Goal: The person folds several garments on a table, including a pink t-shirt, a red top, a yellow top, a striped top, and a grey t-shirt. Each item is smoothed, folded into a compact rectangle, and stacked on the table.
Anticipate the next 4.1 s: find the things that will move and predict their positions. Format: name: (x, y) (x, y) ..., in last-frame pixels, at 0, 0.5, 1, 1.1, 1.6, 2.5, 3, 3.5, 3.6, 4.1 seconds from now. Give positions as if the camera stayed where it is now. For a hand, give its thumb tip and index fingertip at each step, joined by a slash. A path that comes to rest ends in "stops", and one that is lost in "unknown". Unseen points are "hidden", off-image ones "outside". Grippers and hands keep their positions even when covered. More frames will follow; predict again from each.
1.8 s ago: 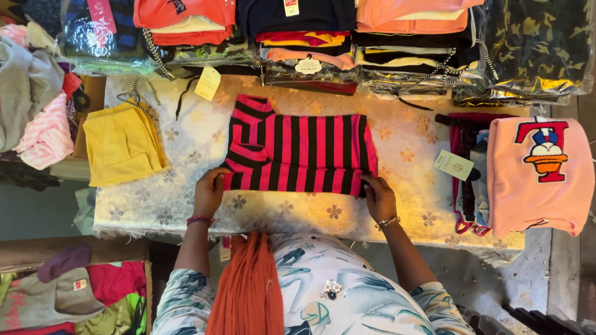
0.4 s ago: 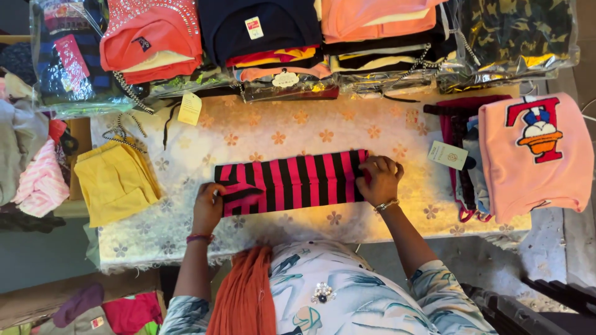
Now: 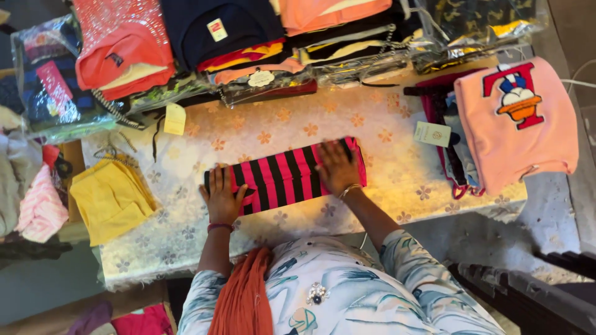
pink and black striped top: (285, 177) (274, 181) (268, 179) (258, 182) (241, 189) (229, 195) (280, 192) (332, 195) (342, 199) (379, 231)
left hand: (245, 186)/(228, 166) (199, 179)/(195, 179) (246, 183)/(248, 175) (237, 182)/(253, 174) (219, 195)/(219, 189) (260, 201)/(247, 179) (241, 192)/(259, 177) (275, 188)/(297, 182) (299, 192)/(309, 187) (368, 206)/(378, 214)
right hand: (316, 170)/(316, 148) (338, 153)/(341, 133) (319, 156)/(326, 150) (294, 168)/(296, 156) (295, 171)/(291, 164) (264, 188)/(261, 182) (323, 186)/(302, 187) (357, 199)/(351, 198) (369, 203)/(360, 195) (399, 238)/(391, 219)

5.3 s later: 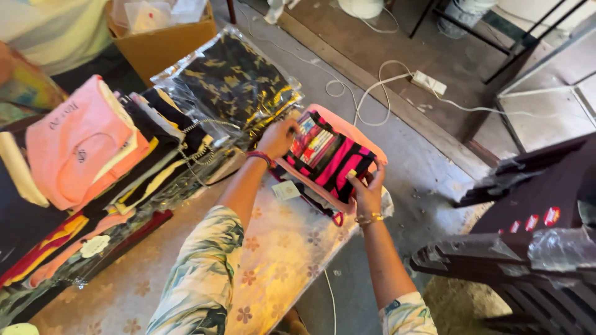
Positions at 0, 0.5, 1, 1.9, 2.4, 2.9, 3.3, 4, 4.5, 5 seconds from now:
pink and black striped top: (328, 157) (295, 151) stops
left hand: (294, 134)/(297, 129) (253, 218)/(252, 193) outside outside outside outside outside outside (217, 324)/(219, 315) outside
right hand: (351, 176)/(373, 159) (314, 235)/(323, 222) (289, 283)/(288, 260) (273, 301)/(262, 267) (273, 298)/(266, 260) (272, 307)/(267, 262) (274, 309)/(269, 265) (273, 322)/(265, 287) (229, 310)/(221, 293) (223, 312)/(218, 302)

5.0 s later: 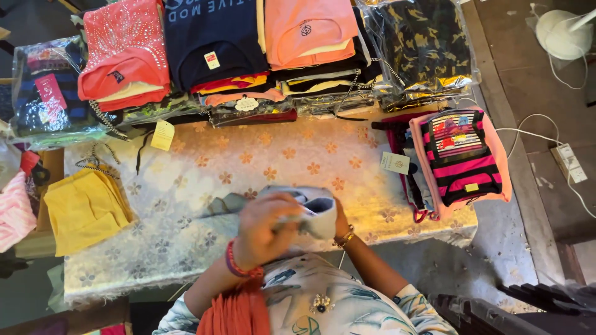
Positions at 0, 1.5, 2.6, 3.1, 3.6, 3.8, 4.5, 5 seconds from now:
grey printed t-shirt: (272, 212) (210, 235) (221, 194) (198, 215) (240, 212) (222, 165) (251, 165) (252, 174)
left hand: (299, 219)/(300, 210) (128, 245)/(115, 244) (205, 226)/(206, 215) (152, 220)/(155, 210) (155, 208)/(157, 184) (112, 160)/(104, 145) (173, 214)/(179, 203) (153, 247)/(167, 232)
right hand: (307, 219)/(309, 210) (286, 230)/(287, 218) (255, 221)/(254, 210) (254, 252)/(256, 245) (328, 201)/(323, 192) (351, 135)/(347, 128) (348, 201)/(346, 192) (359, 220)/(357, 216)

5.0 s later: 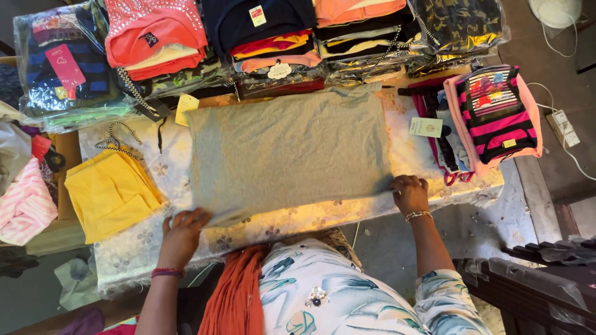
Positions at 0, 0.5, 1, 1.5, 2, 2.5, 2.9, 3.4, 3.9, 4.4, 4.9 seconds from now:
grey printed t-shirt: (289, 152) (288, 153) (283, 151) (287, 150) (288, 154) (288, 146) (289, 144) (287, 142) (285, 157) (281, 162) (288, 158)
left hand: (196, 231)/(208, 215) (279, 196)/(280, 176) (238, 199)/(225, 180) (227, 194)/(215, 172) (214, 232)/(216, 226) (200, 181)/(199, 181) (202, 178)/(189, 172) (191, 173)/(187, 171) (187, 195)/(180, 184) (263, 214)/(262, 193) (211, 184)/(201, 169)
right hand: (395, 192)/(393, 187) (303, 196)/(301, 174) (359, 177)/(372, 158) (350, 167)/(360, 146) (379, 205)/(377, 188) (392, 166)/(391, 163) (381, 156)/(389, 144) (380, 165)/(388, 169) (386, 181)/(393, 179) (294, 210)/(295, 187) (366, 182)/(373, 165)

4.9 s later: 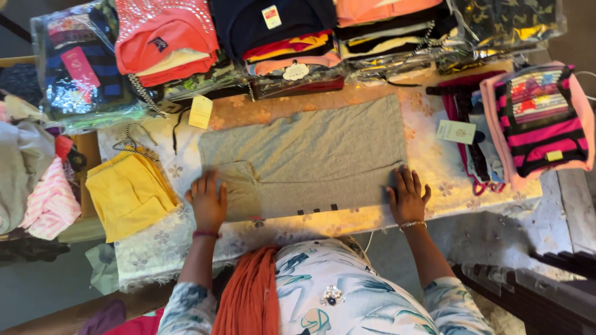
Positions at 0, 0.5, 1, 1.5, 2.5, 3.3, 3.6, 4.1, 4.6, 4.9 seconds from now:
grey printed t-shirt: (305, 162) (312, 167) (309, 171) (305, 174) (307, 183) stops
left hand: (226, 186)/(217, 171) (253, 140)/(246, 129) (237, 157)/(231, 145) (221, 137)/(218, 138) (227, 206)/(222, 205) (243, 229)/(242, 220) (227, 188)/(226, 188) (215, 191)/(214, 183) (245, 181)/(229, 158) (245, 180)/(228, 158)
right hand: (388, 190)/(397, 172) (375, 158)/(373, 150) (371, 125)/(364, 104) (375, 126)/(375, 121) (405, 165)/(403, 161) (402, 173)/(399, 167) (402, 173)/(399, 167) (404, 177)/(402, 171) (347, 173)/(355, 152) (390, 165)/(420, 157)

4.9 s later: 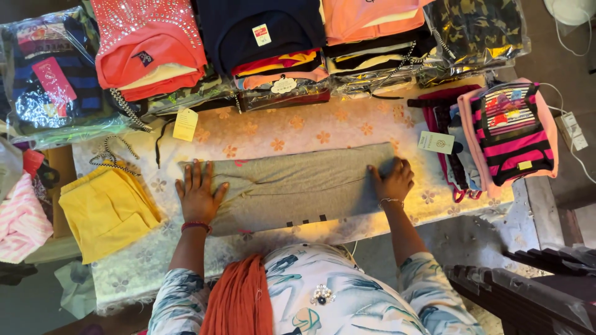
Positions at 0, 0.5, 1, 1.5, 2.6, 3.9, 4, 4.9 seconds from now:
grey printed t-shirt: (289, 188) (284, 192) (265, 194) (263, 193) (239, 192) (218, 200) (221, 194) (286, 178)
left hand: (226, 184)/(208, 162) (268, 193)/(261, 176) (304, 197)/(298, 176) (315, 200)/(301, 164) (220, 193)/(221, 186) (237, 237)/(227, 210) (230, 231)/(233, 205) (262, 200)/(244, 182)
right hand: (370, 167)/(396, 159) (360, 174)/(371, 156) (335, 186)/(344, 167) (333, 196)/(343, 176) (320, 198)/(316, 187) (252, 212)/(254, 213) (261, 207)/(254, 204) (316, 193)/(319, 180)

